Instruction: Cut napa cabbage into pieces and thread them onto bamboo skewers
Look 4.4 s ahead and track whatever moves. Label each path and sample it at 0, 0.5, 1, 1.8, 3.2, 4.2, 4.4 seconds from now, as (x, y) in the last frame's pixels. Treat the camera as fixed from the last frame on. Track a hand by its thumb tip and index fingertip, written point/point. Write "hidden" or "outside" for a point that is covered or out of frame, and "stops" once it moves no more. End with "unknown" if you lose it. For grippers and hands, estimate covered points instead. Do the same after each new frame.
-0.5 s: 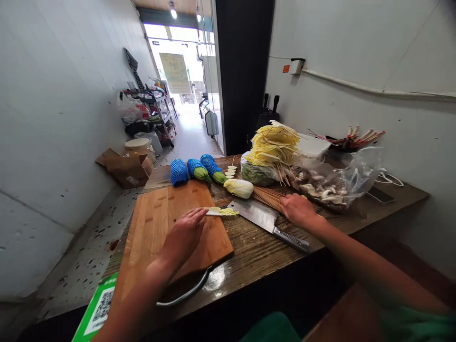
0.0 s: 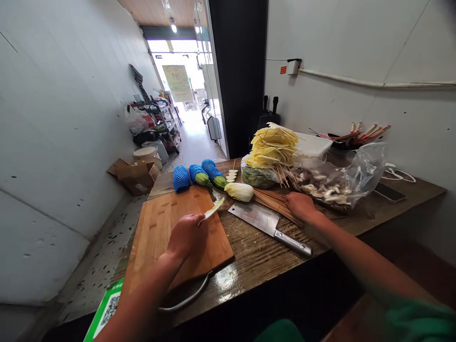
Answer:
small napa cabbage head: (239, 192) (243, 191) (244, 187) (184, 217) (182, 251) (188, 247) (188, 248)
single napa cabbage leaf: (214, 208) (198, 209) stops
steel cleaver: (264, 223) (264, 223) (264, 223) (264, 223) (261, 219) (214, 234) (213, 235)
left hand: (205, 219)/(206, 221) (244, 206)/(246, 186) (252, 194)/(243, 179) (181, 220)/(183, 210) (189, 269)/(181, 236) (192, 259)/(188, 245) (192, 260)/(188, 245)
right hand: (288, 200)/(290, 203) (295, 202)/(293, 205) (271, 209)/(270, 205) (193, 237)/(197, 210) (277, 238)/(273, 224) (236, 250)/(229, 241) (235, 252)/(228, 243)

